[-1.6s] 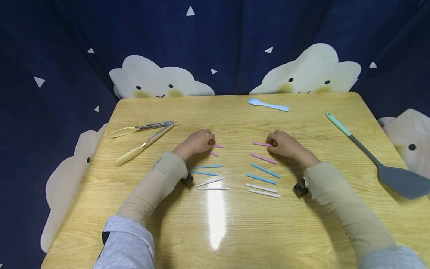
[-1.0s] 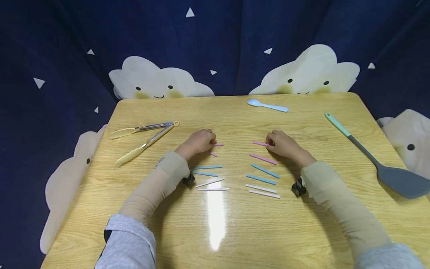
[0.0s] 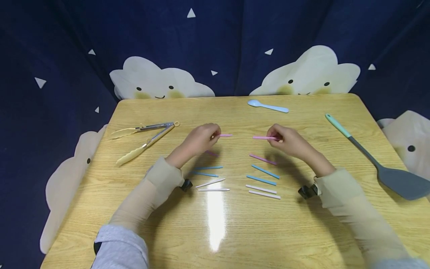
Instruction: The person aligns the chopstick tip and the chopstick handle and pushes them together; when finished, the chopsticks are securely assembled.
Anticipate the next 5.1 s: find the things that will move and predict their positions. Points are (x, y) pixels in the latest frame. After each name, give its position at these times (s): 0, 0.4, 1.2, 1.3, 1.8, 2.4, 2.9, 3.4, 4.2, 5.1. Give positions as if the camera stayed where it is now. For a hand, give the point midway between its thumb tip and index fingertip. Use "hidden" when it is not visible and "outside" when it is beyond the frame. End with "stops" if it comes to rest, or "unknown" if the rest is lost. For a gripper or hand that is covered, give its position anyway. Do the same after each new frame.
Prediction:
pink chopstick tip: (220, 136) (224, 139) (232, 146) (232, 146) (232, 148) (232, 149) (231, 148) (231, 143) (259, 121) (291, 125)
pink chopstick handle: (267, 137) (264, 140) (259, 147) (259, 147) (259, 148) (256, 149) (255, 148) (255, 144) (282, 133) (299, 143)
left hand: (221, 136) (224, 139) (231, 146) (231, 147) (232, 149) (231, 151) (231, 149) (230, 144) (213, 127) (209, 130)
right hand: (270, 139) (268, 142) (262, 149) (261, 149) (261, 150) (259, 151) (258, 150) (259, 145) (287, 134) (304, 147)

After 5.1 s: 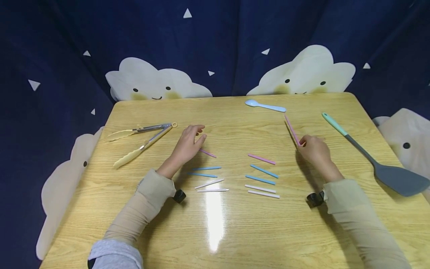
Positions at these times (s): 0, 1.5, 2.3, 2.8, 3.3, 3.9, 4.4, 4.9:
pink chopstick tip: (207, 152) (208, 154) (210, 151) (212, 144) (216, 141) (224, 141) (227, 142) (227, 143)
pink chopstick handle: (261, 159) (261, 159) (260, 157) (260, 147) (259, 143) (258, 141) stops
left hand: (207, 131) (210, 154) (211, 151) (215, 144) (219, 141) (226, 143) stops
right hand: (302, 146) (267, 154) (263, 158) (261, 147) (262, 143) (259, 142) stops

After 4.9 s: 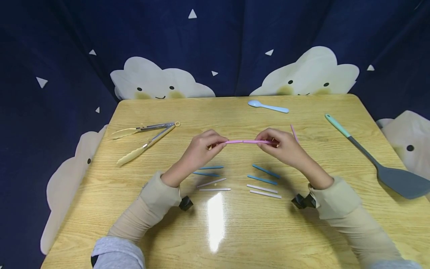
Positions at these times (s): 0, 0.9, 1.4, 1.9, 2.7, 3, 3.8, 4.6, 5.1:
pink chopstick tip: (230, 142) (231, 144) (233, 144) (233, 140) (234, 135) (232, 133) (236, 135) (282, 126) (290, 130)
pink chopstick handle: (257, 141) (256, 143) (257, 144) (257, 140) (257, 136) (255, 133) (261, 136) (291, 145) (295, 146)
left hand: (229, 143) (231, 145) (232, 145) (232, 143) (230, 140) (229, 138) (224, 133) (219, 146) (215, 152)
right hand: (259, 143) (258, 145) (258, 146) (258, 142) (256, 140) (252, 136) (264, 138) (293, 147) (297, 146)

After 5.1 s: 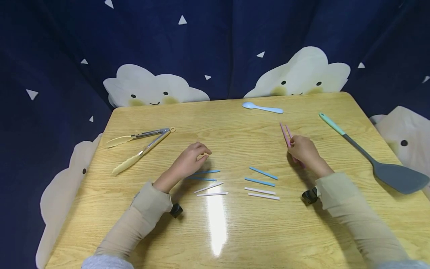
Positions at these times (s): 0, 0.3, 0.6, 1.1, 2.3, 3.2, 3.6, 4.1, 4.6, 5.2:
pink chopstick handle: (290, 147) (288, 148) (289, 150) (289, 156) stops
blue chopstick tip: (206, 172) (206, 172) (206, 172) (210, 171) (208, 167) (207, 152) (206, 146) (215, 146) stops
blue chopstick handle: (263, 173) (263, 173) (263, 173) (263, 173) (260, 165) (264, 146) (268, 141) (259, 140) (254, 139) (250, 142)
left hand: (211, 156) (211, 162) (211, 167) (211, 172) (210, 167) (211, 151) (211, 146) (220, 145) (223, 144) (223, 146)
right hand: (292, 146) (292, 151) (285, 140) (260, 164) (262, 166) (264, 148) (267, 142) (258, 141) (253, 141) (252, 143)

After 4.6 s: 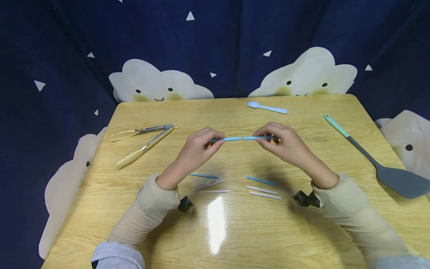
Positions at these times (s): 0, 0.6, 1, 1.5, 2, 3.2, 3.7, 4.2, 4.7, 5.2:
blue chopstick tip: (227, 139) (226, 141) (225, 141) (226, 143) (225, 140) (295, 122) (300, 132) (298, 135) (296, 132) (296, 132)
blue chopstick handle: (258, 137) (254, 140) (252, 140) (252, 141) (252, 138) (311, 141) (310, 153) stops
left hand: (227, 141) (227, 143) (228, 143) (227, 145) (229, 141) (218, 143) (213, 152) (211, 159) (210, 174) (206, 175)
right hand: (257, 139) (256, 142) (255, 142) (253, 143) (254, 140) (311, 140) (312, 152) (309, 151) (290, 145) (261, 175)

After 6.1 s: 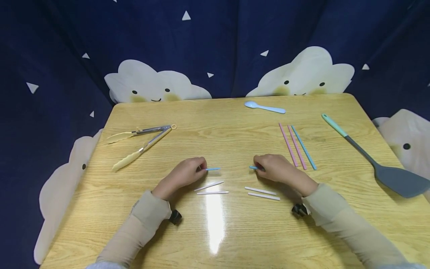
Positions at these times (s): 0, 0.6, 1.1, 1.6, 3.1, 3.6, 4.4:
blue chopstick tip: (207, 170) (207, 152) (212, 146) (217, 142) (226, 143) (228, 142) (228, 146)
blue chopstick handle: (256, 168) (264, 150) (265, 142) (261, 139) (254, 141) (254, 141) (255, 144)
left hand: (208, 170) (207, 153) (210, 147) (217, 144) (227, 145) stops
right hand: (259, 170) (261, 150) (264, 144) (262, 140) (257, 143) (257, 142) (256, 146)

